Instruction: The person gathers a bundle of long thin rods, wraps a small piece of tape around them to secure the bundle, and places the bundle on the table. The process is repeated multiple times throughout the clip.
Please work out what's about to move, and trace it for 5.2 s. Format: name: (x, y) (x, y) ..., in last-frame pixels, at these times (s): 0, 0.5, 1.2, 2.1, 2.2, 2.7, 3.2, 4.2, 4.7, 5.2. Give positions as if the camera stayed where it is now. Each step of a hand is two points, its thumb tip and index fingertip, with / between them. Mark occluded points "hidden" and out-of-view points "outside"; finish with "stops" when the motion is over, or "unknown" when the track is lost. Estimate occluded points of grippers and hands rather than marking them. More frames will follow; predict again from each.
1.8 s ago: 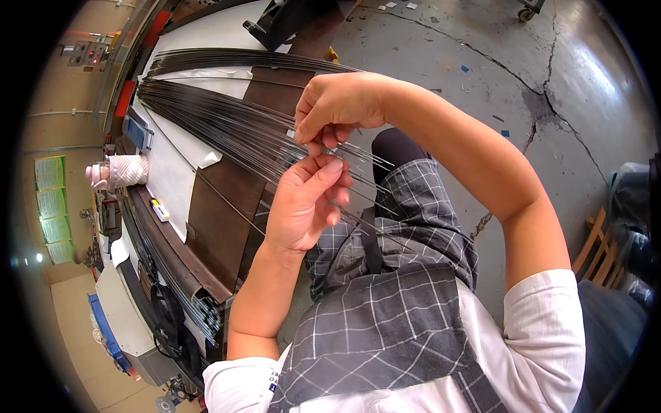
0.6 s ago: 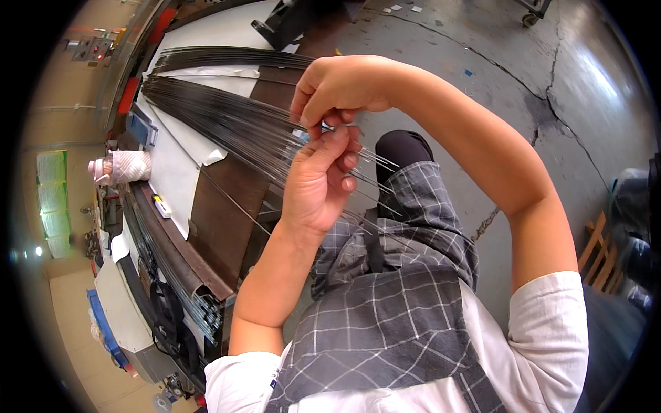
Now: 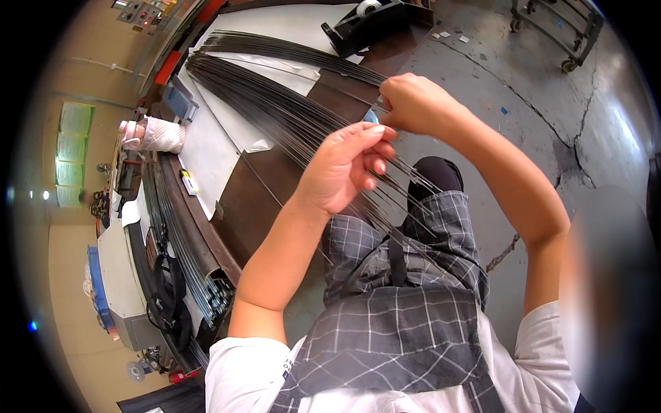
long thin dark rod: hidden hidden (338, 111) (344, 110) (337, 108) (316, 97) (335, 86) hidden hidden hidden
small piece of clear tape: hidden hidden hidden hidden hidden hidden hidden hidden (328, 30) (314, 52)
left hand: (373, 126)/(389, 133) (281, 89)/(284, 86) (272, 110)/(279, 103) (284, 137)/(294, 126) (286, 135)/(297, 122) (254, 62)/(270, 60) (241, 46)/(242, 44) (339, 24)/(338, 28) (326, 28)/(322, 30) (311, 52)/(309, 53)
right hand: (393, 117)/(399, 108) (375, 123)/(378, 111) (378, 142)/(381, 134) (383, 145)/(382, 135) (381, 142)/(380, 133) (336, 106)/(352, 126) (438, 154)/(447, 176) (365, 8)/(373, 2) stops

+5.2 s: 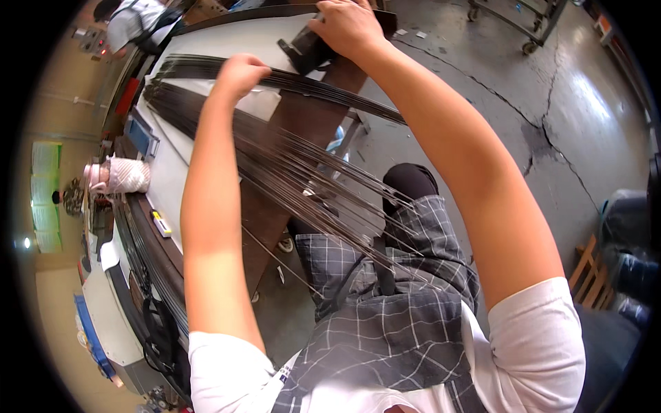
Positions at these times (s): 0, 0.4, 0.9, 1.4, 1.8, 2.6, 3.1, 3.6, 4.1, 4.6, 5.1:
long thin dark rod: hidden (290, 127) (289, 128) (288, 136) (287, 135) (286, 134) (283, 136) (284, 147) stops
small piece of clear tape: (271, 71) (295, 159) (346, 183) (351, 173) (351, 171) (350, 169) hidden hidden hidden hidden hidden
left hand: (267, 72)/(265, 73) (285, 161)/(288, 160) (342, 186)/(342, 182) (345, 173)/(347, 173) (346, 172)/(348, 172) (347, 167)/(349, 167) (323, 191)/(339, 186) (328, 201)/(348, 201) (336, 191)/(346, 198) (345, 193)/(348, 195) (344, 193)/(348, 193)
right hand: (317, 19)/(327, 9) (340, 152)/(351, 149) (335, 153)/(346, 153) (329, 156)/(334, 161) (329, 155)/(332, 159) (326, 155)/(329, 158) (317, 166)/(328, 168) (320, 176)/(329, 175) (321, 172)/(336, 170) (325, 176)/(338, 183) (327, 178)/(327, 182)

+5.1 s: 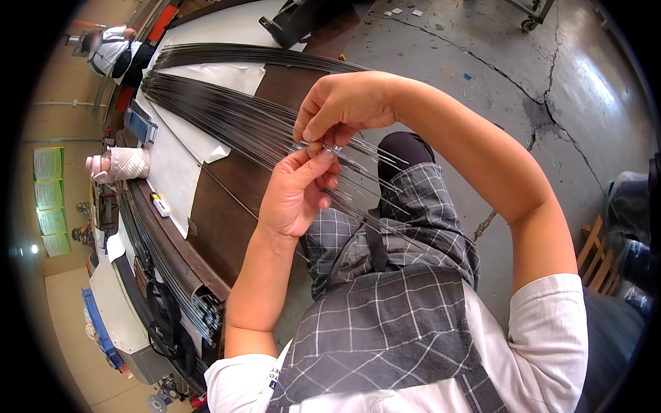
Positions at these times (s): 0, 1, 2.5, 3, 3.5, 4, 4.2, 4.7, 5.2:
long thin dark rod: (271, 119) (271, 109) (263, 85) (284, 66) (292, 70) hidden hidden hidden hidden
small piece of clear tape: hidden hidden hidden hidden hidden (276, 18) (263, 24) (260, 50) (288, 126)
left hand: (324, 152)/(328, 154) (308, 143)/(326, 136) (332, 92)/(336, 100) (263, 97)/(279, 95) (271, 17)/(276, 17) (269, 18)/(267, 23) (261, 22)/(259, 28) (249, 51)/(244, 52) (280, 122)/(284, 124)
right hand: (305, 138)/(308, 143) (295, 128)/(306, 134) (305, 101)/(317, 104) (368, 86)/(368, 81) outside outside outside outside (340, 116)/(344, 116)

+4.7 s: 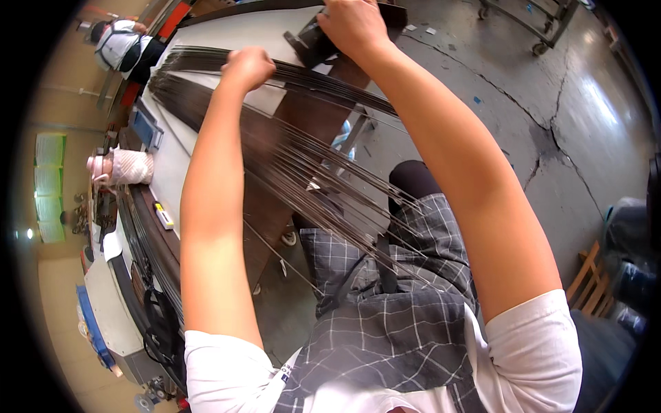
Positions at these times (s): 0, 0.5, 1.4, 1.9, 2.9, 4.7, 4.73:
long thin dark rod: hidden hidden (274, 115) (283, 123) (285, 129) stops
small piece of clear tape: (275, 67) (310, 160) (312, 184) (341, 184) (345, 164) hidden hidden
left hand: (264, 68)/(257, 68) (303, 157)/(305, 158) (303, 185)/(304, 184) (335, 183)/(339, 181) (337, 162)/(344, 162) (332, 174)/(334, 180) (332, 174)/(334, 180)
right hand: (320, 14)/(325, 9) (360, 150)/(364, 149) (302, 134)/(298, 127) (320, 147)/(332, 152) (305, 144)/(312, 147) (301, 148)/(310, 145) (300, 148)/(310, 146)

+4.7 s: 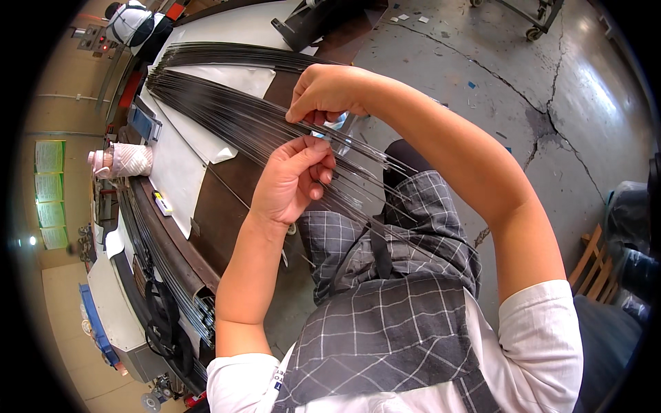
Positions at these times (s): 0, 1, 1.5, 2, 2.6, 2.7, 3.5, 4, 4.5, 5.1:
long thin dark rod: (275, 108) (276, 105) (287, 85) (302, 71) (291, 80) (291, 80) hidden hidden hidden hidden
small piece of clear tape: hidden hidden hidden hidden (288, 24) (287, 23) (263, 32) (311, 129) (347, 170) (383, 164)
left hand: (320, 142)/(322, 148) (331, 128)/(340, 133) (343, 95)/(346, 96) (307, 70)/(312, 84) (283, 22)/(282, 24) (282, 21)/(280, 23) (260, 34)/(254, 36) (303, 128)/(305, 130) (341, 168)/(342, 168) (379, 165)/(380, 166)
right hand: (290, 121)/(300, 120) (292, 114)/(295, 120) (302, 98)/(304, 98) (342, 87)/(339, 82) outside outside outside (357, 134)/(367, 134) (361, 139)/(371, 138) (349, 137)/(357, 140)

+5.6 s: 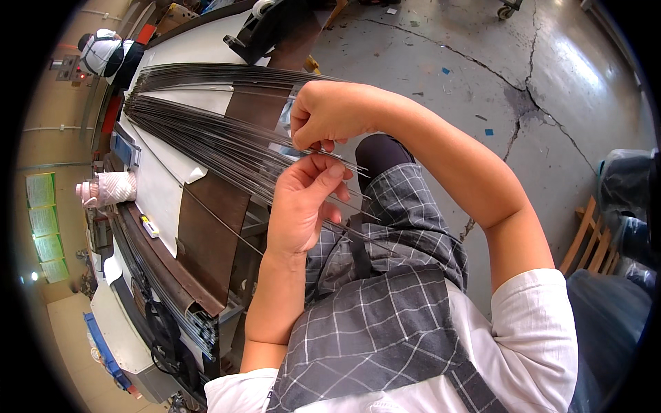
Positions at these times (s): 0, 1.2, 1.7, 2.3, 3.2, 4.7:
long thin dark rod: (258, 126) (255, 134) (252, 138) (238, 133) (251, 92) hidden
left hand: (336, 166)/(339, 166) (314, 171)/(332, 180) (322, 175)/(333, 175) (319, 164)/(327, 159) (223, 50)/(228, 46) (219, 68)/(215, 71)
right hand: (303, 145)/(312, 145) (293, 155)/(307, 152) (283, 153)/(293, 158) (283, 147)/(275, 154) (313, 115)/(317, 108) (260, 10)/(266, 8)

